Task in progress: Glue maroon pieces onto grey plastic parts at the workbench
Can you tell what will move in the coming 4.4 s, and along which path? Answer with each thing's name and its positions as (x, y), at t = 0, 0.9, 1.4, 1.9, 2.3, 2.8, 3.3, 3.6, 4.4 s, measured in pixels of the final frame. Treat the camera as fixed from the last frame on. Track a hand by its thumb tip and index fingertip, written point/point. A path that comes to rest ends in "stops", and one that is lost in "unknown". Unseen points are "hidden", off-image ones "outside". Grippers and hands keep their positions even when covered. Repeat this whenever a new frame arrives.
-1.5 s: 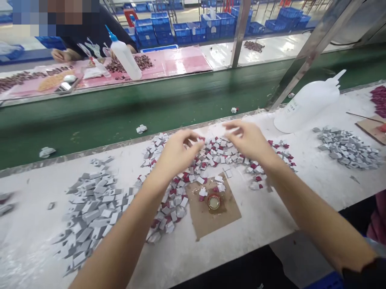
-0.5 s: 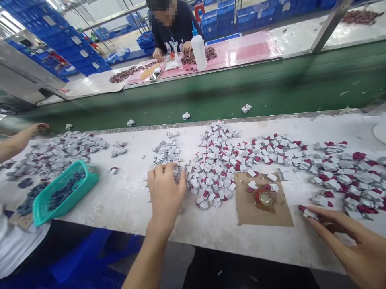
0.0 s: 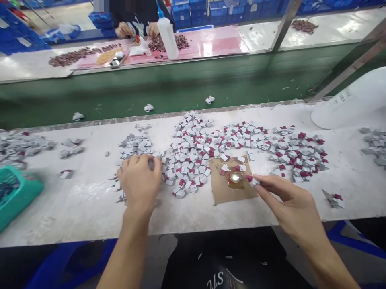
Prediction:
grey part with maroon piece: (252, 181) (243, 178) (258, 175) (254, 176) (251, 134) (236, 97) (227, 94) stops
grey part with maroon piece: hidden (288, 97) (288, 97) (288, 97) (288, 97) (258, 89) (265, 104) (248, 162) (262, 188)
small grey plastic part: hidden (209, 203) (244, 174) (244, 175) (242, 134) (236, 98) (223, 96) stops
left hand: (155, 158)/(156, 161) (210, 204)/(215, 199) (249, 177)/(238, 168) (251, 176)/(242, 171) (243, 135)/(247, 128) (239, 91)/(234, 91) (252, 110)/(255, 113) (249, 161)/(245, 163) (151, 175)/(151, 172)
right hand: (256, 185)/(251, 178) (248, 182)/(242, 175) (262, 176)/(257, 170) (254, 177)/(248, 171) (252, 135)/(247, 125) (250, 87)/(253, 85) (256, 116)/(255, 106) (244, 172)/(243, 164) (269, 194)/(266, 187)

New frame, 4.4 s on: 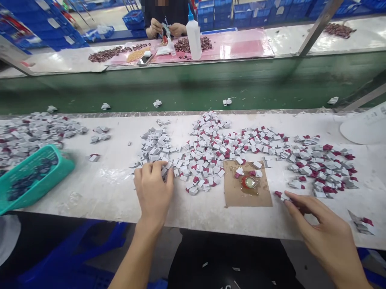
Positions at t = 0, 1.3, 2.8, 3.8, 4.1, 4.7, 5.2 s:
grey part with maroon piece: (281, 196) (269, 177) (257, 97) (231, 98) stops
grey part with maroon piece: (333, 100) (333, 100) (274, 98) (278, 193) (279, 194) (280, 186) (262, 182)
small grey plastic part: (165, 169) (239, 190) (257, 98) (224, 105) stops
small grey plastic part: hidden hidden hidden hidden hidden (207, 195) (227, 201)
left hand: (169, 167)/(168, 165) (228, 198)/(232, 194) (253, 101)/(252, 99) (172, 157)/(175, 151) (175, 148)/(176, 148) (205, 196)/(212, 193) (217, 206)/(224, 204)
right hand: (287, 204)/(283, 196) (265, 186)/(258, 180) (267, 97)/(274, 95) (287, 202)/(281, 192) (285, 202)/(281, 193) (285, 195)/(279, 187) (264, 188)/(256, 182)

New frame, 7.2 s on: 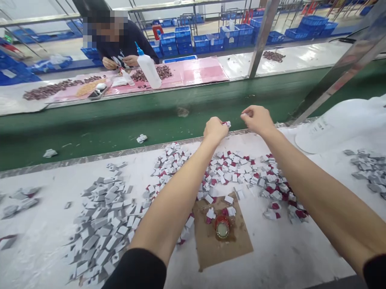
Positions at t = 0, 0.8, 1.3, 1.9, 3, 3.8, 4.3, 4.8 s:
grey part with maroon piece: (227, 124) (61, 176) stops
grey part with maroon piece: (247, 114) (268, 251) (254, 258) (230, 271) (241, 276) (230, 258) (238, 263) (235, 264)
small grey plastic part: (229, 124) (58, 178) stops
small grey plastic part: hidden hidden hidden (182, 278) (221, 271) (205, 253) (218, 265) (224, 269)
left hand: (230, 125)/(224, 124) (153, 214)/(160, 202) (128, 215)/(132, 214) (181, 276)/(186, 282) (230, 253)/(229, 241) (211, 244)/(210, 237) (228, 246)/(227, 236) (234, 248)/(235, 241)
right hand: (241, 119)/(239, 118) (270, 249)/(269, 232) unknown

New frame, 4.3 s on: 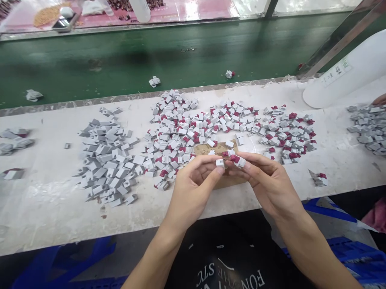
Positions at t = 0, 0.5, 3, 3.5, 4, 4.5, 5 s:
grey part with maroon piece: (238, 161) (234, 164) (160, 74) stops
grey part with maroon piece: (229, 74) (229, 74) (258, 178) (262, 177) (257, 181) (227, 170) (227, 167)
small grey plastic part: (220, 163) (225, 163) (156, 76) stops
small grey plastic part: hidden hidden hidden (167, 174) (194, 192) (196, 195) (209, 182)
left hand: (226, 165)/(225, 160) (231, 165)/(232, 161) (111, 142)/(109, 136) (161, 181)/(161, 178) (188, 205)/(192, 200) (195, 201)/(199, 197) (211, 188)/(212, 181)
right hand: (240, 161)/(237, 155) (236, 164)/(233, 157) (255, 184)/(255, 176) (257, 178)/(258, 171) (255, 182)/(257, 176) (234, 172)/(227, 169) (233, 168)/(226, 166)

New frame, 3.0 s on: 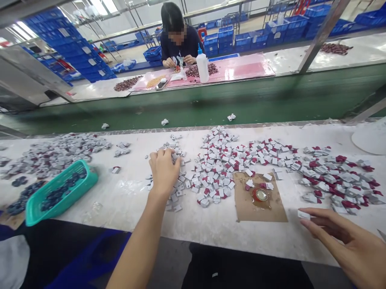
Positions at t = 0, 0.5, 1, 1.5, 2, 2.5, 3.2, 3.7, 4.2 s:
grey part with maroon piece: (303, 214) (308, 214) (303, 217) (271, 197) (270, 195) (288, 204) (280, 204) (256, 118) (262, 108)
grey part with maroon piece: (333, 128) (333, 128) (333, 128) (333, 128) (333, 128) (333, 128) (333, 128) (282, 112) (295, 103)
small grey plastic part: hidden (209, 191) (230, 216) (232, 218) (248, 208) (268, 195) (267, 199) (258, 118) (262, 109)
left hand: (178, 158)/(177, 153) (212, 194)/(211, 192) (228, 224)/(232, 220) (234, 222)/(238, 219) (253, 211)/(254, 206) (280, 202)/(276, 196) (279, 206)/(279, 204) (261, 116)/(257, 114) (272, 103)/(265, 102)
right hand: (301, 221)/(298, 214) (303, 214)/(303, 209) (301, 219)/(303, 214) (277, 201)/(270, 197) (275, 198)/(269, 194) (292, 205)/(286, 198) (284, 209)/(277, 203) (272, 106)/(277, 104) (294, 98)/(289, 106)

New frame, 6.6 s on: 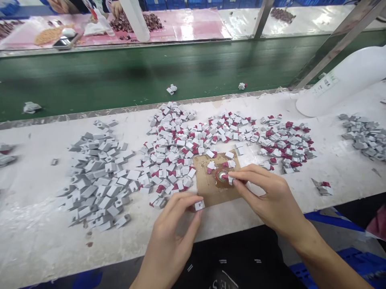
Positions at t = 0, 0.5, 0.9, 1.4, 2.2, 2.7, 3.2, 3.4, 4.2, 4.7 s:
grey part with maroon piece: (228, 178) (240, 178) (240, 177) hidden (194, 86) (211, 81) (179, 78) stops
grey part with maroon piece: (242, 86) (242, 86) (242, 86) (242, 86) (236, 114) (247, 156) (256, 191) (248, 187) (229, 184) (247, 186)
small grey plastic part: (199, 206) (214, 181) (224, 178) hidden (198, 82) (211, 81) (176, 80) stops
small grey plastic part: hidden hidden hidden hidden hidden hidden hidden hidden (197, 205) (208, 181)
left hand: (198, 208)/(205, 202) (223, 174)/(224, 167) (230, 174)/(233, 168) (201, 167)/(202, 160) (207, 91)/(202, 91) (219, 79)/(210, 78) (127, 142)/(129, 141) (116, 148)/(115, 154) (196, 206)/(202, 206) (217, 186)/(219, 175)
right hand: (235, 180)/(224, 177) (245, 171)/(236, 160) (241, 173)/(236, 163) (206, 163)/(193, 157) (232, 116)/(229, 116) unknown

